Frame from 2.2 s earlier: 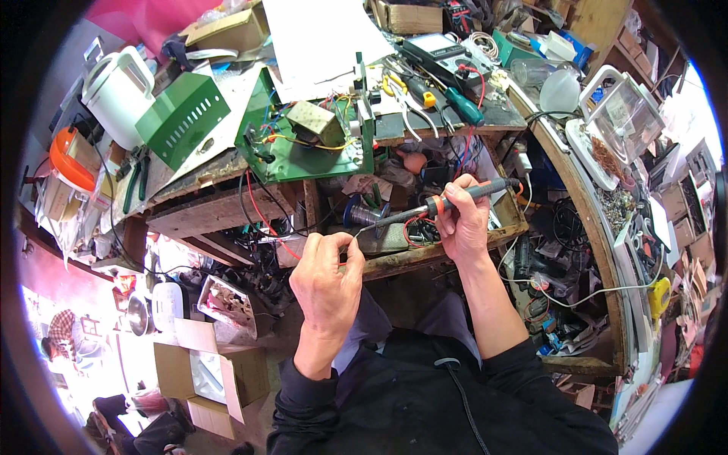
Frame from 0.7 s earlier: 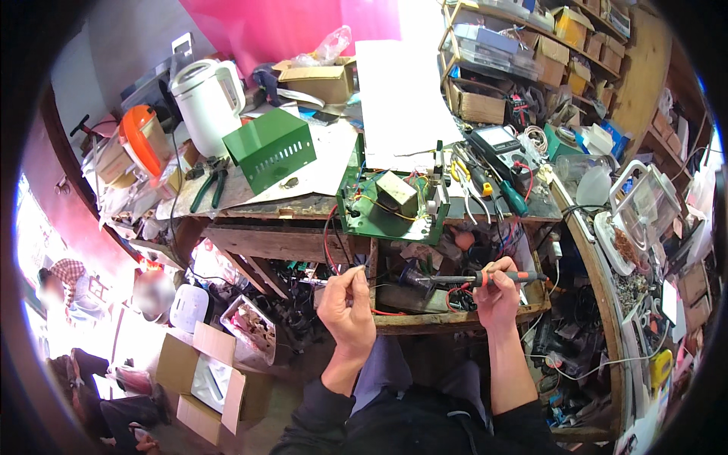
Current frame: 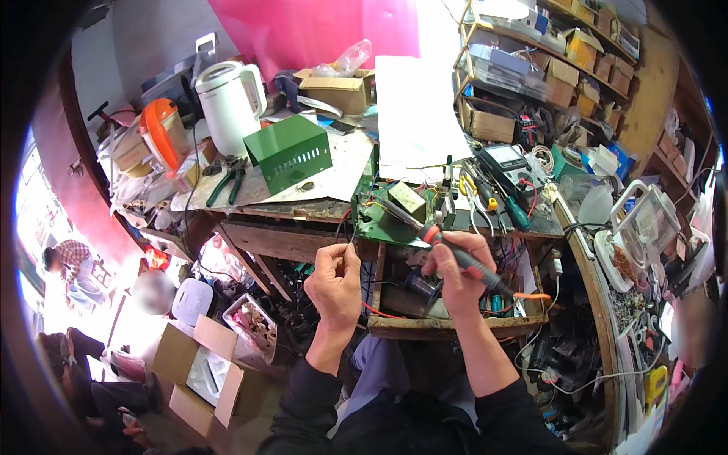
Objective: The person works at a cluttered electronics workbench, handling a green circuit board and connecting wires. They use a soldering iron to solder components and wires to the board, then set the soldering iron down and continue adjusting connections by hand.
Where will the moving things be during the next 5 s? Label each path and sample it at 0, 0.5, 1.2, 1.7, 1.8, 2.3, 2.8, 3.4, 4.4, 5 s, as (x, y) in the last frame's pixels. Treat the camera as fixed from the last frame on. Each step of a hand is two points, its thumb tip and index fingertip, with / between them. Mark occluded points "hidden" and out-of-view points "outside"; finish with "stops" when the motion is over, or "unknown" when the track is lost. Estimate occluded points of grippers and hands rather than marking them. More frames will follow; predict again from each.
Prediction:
soldering iron with gray and orange handle: (439, 241) (426, 248) (422, 247) stops
short piece of solder wire: (354, 233) (356, 231) (356, 224) stops
left hand: (350, 246)/(347, 252) (355, 247)/(351, 247) (355, 236)/(350, 234) (356, 233)/(351, 232) stops
right hand: (434, 250)/(445, 238) (424, 261)/(432, 249) (423, 258)/(427, 242) stops

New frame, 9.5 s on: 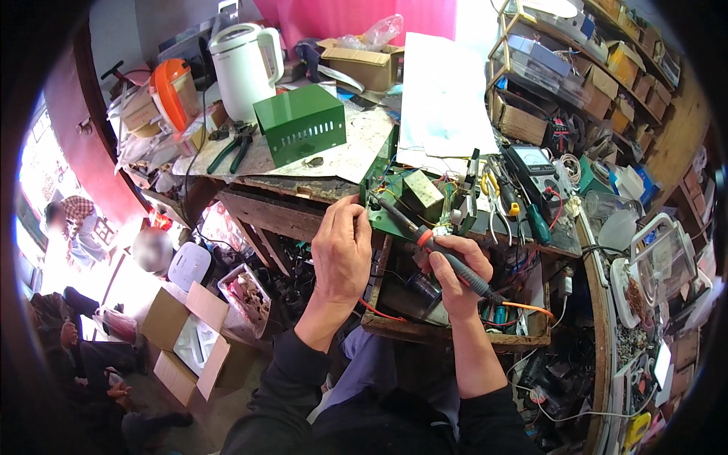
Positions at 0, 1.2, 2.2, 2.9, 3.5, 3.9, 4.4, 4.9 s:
left hand: (362, 212)/(359, 208) (341, 222)/(343, 209) (372, 209)/(359, 199) stops

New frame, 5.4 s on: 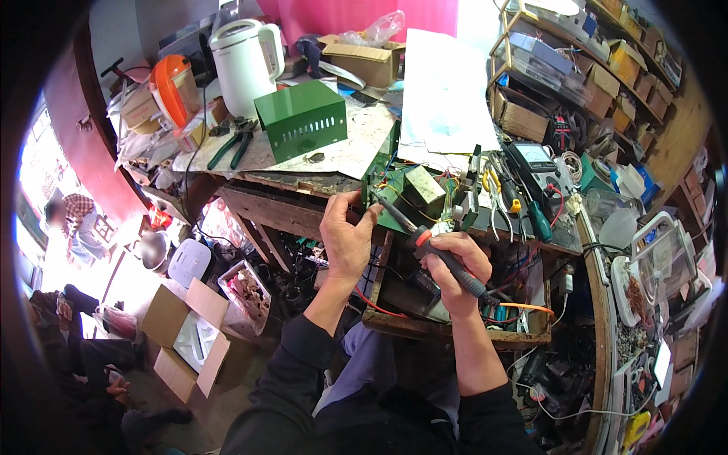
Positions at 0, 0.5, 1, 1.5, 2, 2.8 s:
right hand: (429, 260)/(435, 241) (432, 253)/(436, 239) (424, 251)/(430, 239) (426, 247)/(432, 236) (423, 246)/(430, 234) (418, 245)/(425, 238)

